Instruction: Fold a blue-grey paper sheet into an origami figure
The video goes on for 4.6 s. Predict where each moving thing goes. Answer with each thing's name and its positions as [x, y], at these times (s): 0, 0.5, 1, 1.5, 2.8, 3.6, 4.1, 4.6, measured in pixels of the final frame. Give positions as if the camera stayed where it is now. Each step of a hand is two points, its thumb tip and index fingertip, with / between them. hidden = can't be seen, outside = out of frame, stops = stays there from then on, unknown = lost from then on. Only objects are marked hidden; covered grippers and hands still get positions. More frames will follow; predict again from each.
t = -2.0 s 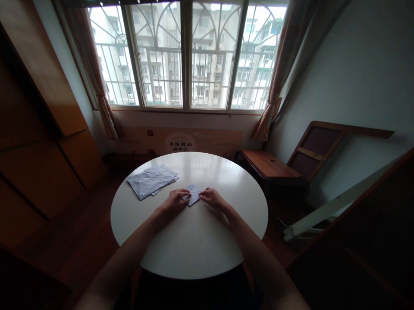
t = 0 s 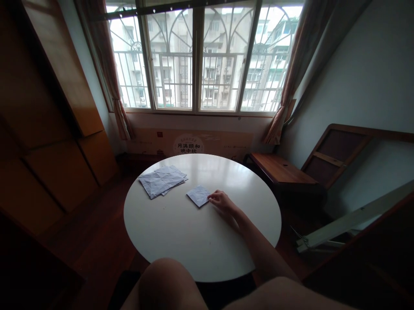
small folded blue-grey origami paper: [199, 196] [199, 197] [199, 197] [199, 197] [206, 197] [208, 195] [204, 197] [204, 197]

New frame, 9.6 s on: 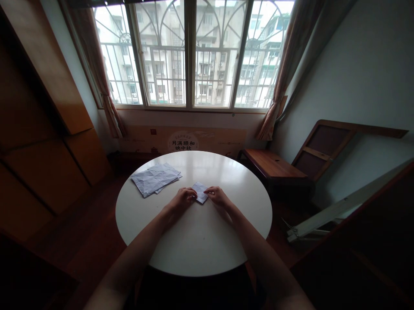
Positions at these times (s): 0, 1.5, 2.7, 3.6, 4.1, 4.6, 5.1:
left hand: [194, 198]/[199, 199] [195, 197]/[195, 198] [195, 197]/[199, 194] [200, 205]/[203, 195] stops
right hand: [207, 194]/[202, 193] [205, 196]/[202, 195] [209, 193]/[209, 193] [210, 193]/[211, 192] [210, 194]/[208, 193] [207, 195]/[202, 195] [208, 194]/[204, 194]

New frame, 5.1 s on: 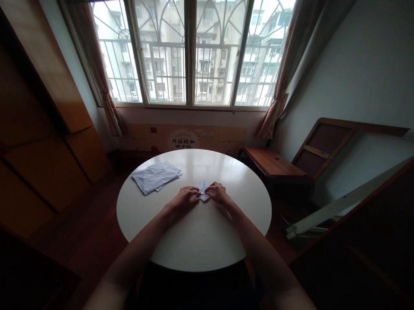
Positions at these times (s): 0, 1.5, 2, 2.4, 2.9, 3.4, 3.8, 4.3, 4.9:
small folded blue-grey origami paper: [204, 192] [203, 196] [202, 195] [202, 196] [201, 196] [201, 196] [200, 197] [198, 200] [202, 196]
right hand: [207, 192]/[204, 192] [207, 192]/[208, 185] [206, 194]/[205, 187] [205, 195]/[201, 191] [204, 196]/[201, 193] [202, 196]/[202, 198] [200, 197]/[202, 200] [199, 200]/[199, 201] [204, 195]/[204, 189]

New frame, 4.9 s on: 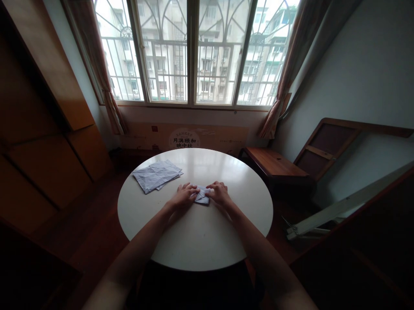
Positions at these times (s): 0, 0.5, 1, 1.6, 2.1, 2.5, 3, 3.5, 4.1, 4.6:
right hand: [205, 194]/[205, 188] [204, 195]/[199, 195] [201, 196]/[198, 193] [202, 197]/[199, 192] [201, 198]/[198, 192] [201, 198]/[198, 192] [200, 198]/[198, 192] [201, 198]/[199, 190] [202, 195]/[201, 188] [203, 193]/[203, 192]

